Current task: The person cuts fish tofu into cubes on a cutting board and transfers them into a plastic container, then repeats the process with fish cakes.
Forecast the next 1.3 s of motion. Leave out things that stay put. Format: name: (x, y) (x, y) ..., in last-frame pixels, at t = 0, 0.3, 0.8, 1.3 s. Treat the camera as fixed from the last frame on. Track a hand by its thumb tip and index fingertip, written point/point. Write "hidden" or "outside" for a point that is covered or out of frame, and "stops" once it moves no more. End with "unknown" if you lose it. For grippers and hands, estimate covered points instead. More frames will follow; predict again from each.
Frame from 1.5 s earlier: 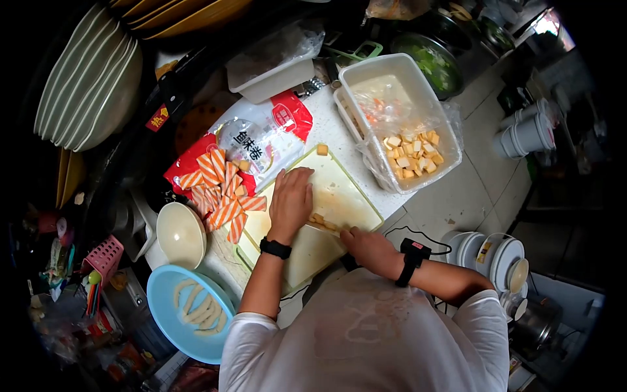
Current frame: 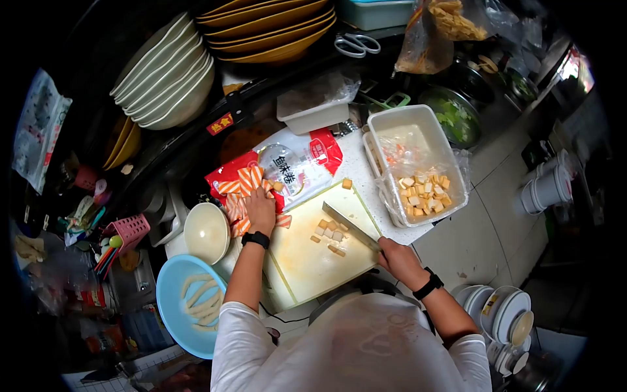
steel cleaver: (353, 227) (357, 225) (358, 224) (418, 201)
whole fish tofu cube: hidden hidden (292, 222) (311, 253)
left hand: (270, 202)/(268, 200) (273, 199)/(271, 193) (291, 224)/(287, 216) (378, 233)/(383, 221)
right hand: (382, 255)/(385, 251) (385, 254)/(388, 250) (388, 255)/(392, 252) (452, 238)/(458, 235)

